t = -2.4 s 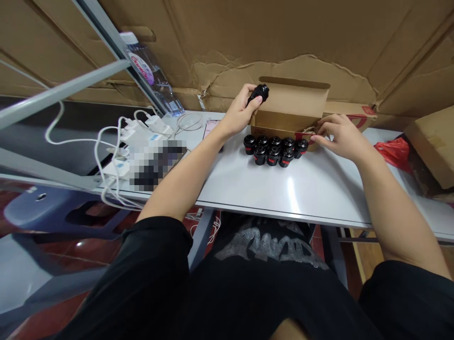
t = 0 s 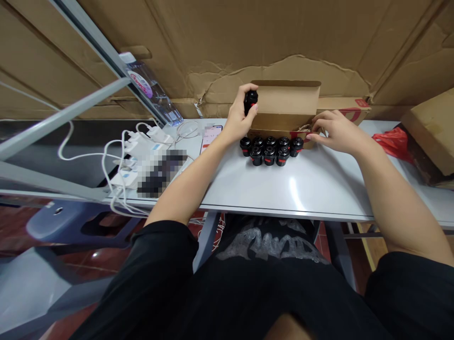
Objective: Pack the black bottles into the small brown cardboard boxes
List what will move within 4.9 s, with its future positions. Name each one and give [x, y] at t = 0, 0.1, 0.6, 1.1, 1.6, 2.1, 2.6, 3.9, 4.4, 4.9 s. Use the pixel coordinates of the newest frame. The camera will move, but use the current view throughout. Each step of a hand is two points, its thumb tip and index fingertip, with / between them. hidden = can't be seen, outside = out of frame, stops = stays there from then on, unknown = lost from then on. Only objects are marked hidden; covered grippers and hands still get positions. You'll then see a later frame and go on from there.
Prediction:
black bottle with red label: [250, 101] [249, 103] [255, 110] [252, 118] [253, 120] stops
black bottle with red label: [245, 145] [245, 145] [245, 145] [245, 145] [245, 145] [245, 145] [245, 145] [237, 122] [255, 110] [249, 113]
left hand: [260, 109]/[257, 88] [260, 108]/[256, 89] [263, 119]/[262, 103] [255, 125]/[258, 113] [251, 129]/[256, 118] [257, 130]/[256, 118] [257, 128]/[256, 117] [241, 129]/[242, 115] [262, 107]/[263, 102] [253, 106]/[257, 106]

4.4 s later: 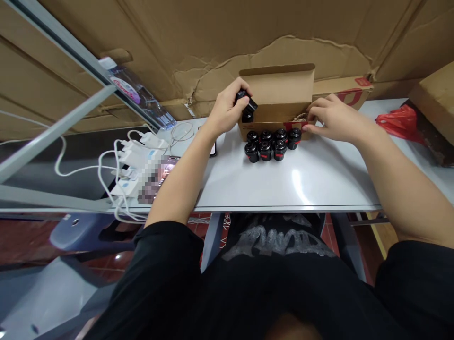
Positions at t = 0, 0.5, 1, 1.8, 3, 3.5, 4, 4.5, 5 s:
black bottle with red label: [247, 102] [242, 106] [247, 103] [249, 107] [213, 87] [236, 91] [246, 104] [245, 103] [246, 97]
left hand: [254, 98]/[255, 92] [245, 98]/[250, 98] [248, 96]/[250, 95] [247, 109]/[250, 99] [209, 79]/[209, 73] [229, 89]/[238, 77] [244, 102]/[248, 90] [243, 98]/[249, 100] [242, 96]/[248, 89]

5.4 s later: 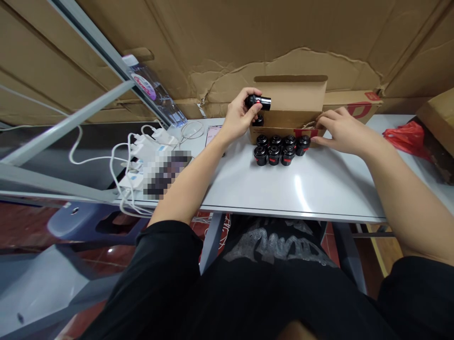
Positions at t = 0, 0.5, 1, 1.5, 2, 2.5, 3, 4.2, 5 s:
black bottle with red label: [259, 102] [256, 101] [256, 99] [258, 100] [257, 99] [253, 101] [257, 105] [260, 120] [262, 125]
left hand: [259, 106]/[260, 96] [254, 99]/[256, 95] [256, 99]/[256, 93] [259, 101]/[261, 92] [255, 101]/[253, 95] [245, 89]/[259, 84] [261, 102]/[261, 94] [269, 127]/[261, 131] [263, 124]/[263, 133]

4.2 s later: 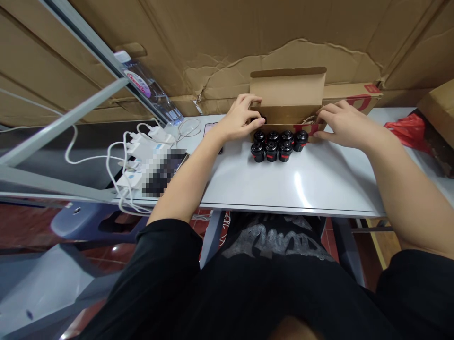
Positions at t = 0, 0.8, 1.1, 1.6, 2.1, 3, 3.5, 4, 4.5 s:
black bottle with red label: [301, 141] [301, 141] [301, 141] [301, 141] [301, 141] [306, 128] [313, 114] [321, 107] [323, 103]
left hand: [266, 122]/[258, 127] [260, 120]/[260, 129] [263, 118]/[264, 127] [262, 124]/[262, 125] [260, 128]/[254, 124] [249, 111]/[245, 112] [248, 120]/[249, 115] [255, 118]/[253, 115] [258, 116]/[255, 113]
right hand: [317, 132]/[316, 127] [314, 134]/[315, 128] [313, 134]/[311, 125] [304, 141]/[292, 134] [302, 143]/[294, 137] [305, 132]/[296, 111] [307, 127]/[312, 106] [312, 116]/[320, 101] [308, 119]/[315, 96]

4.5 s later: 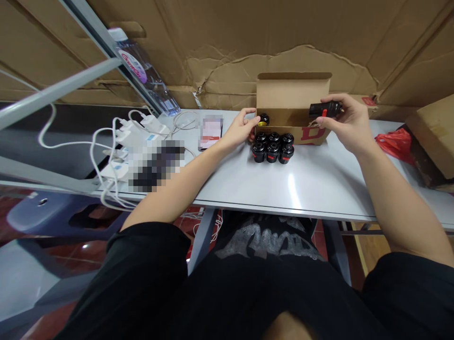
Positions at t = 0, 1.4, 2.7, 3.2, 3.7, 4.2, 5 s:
black bottle with red label: [325, 110] [327, 109] [318, 115] [293, 102] [277, 118] [276, 122] [275, 124]
right hand: [311, 123]/[318, 102] [318, 116]/[318, 105] [307, 127]/[311, 109] [283, 115]/[286, 100] [273, 125]/[272, 121] [277, 129]/[274, 127] [273, 135]/[269, 132]

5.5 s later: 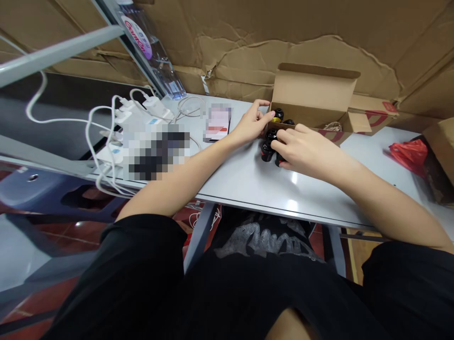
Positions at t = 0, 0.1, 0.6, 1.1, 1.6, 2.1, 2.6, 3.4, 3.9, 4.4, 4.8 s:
black bottle with red label: [280, 159] [281, 160] [315, 96] [316, 100] [314, 101] [314, 102] [314, 104] [313, 107] [314, 101] [295, 111] [293, 116]
right hand: [280, 157]/[272, 156] [283, 158]/[274, 158] [306, 92]/[306, 93] [308, 88]/[308, 102] [299, 97]/[311, 102] [305, 88]/[308, 104] [298, 102]/[308, 107] [302, 98]/[300, 103] [300, 95]/[303, 103] [293, 119]/[290, 108] [291, 118]/[287, 109]

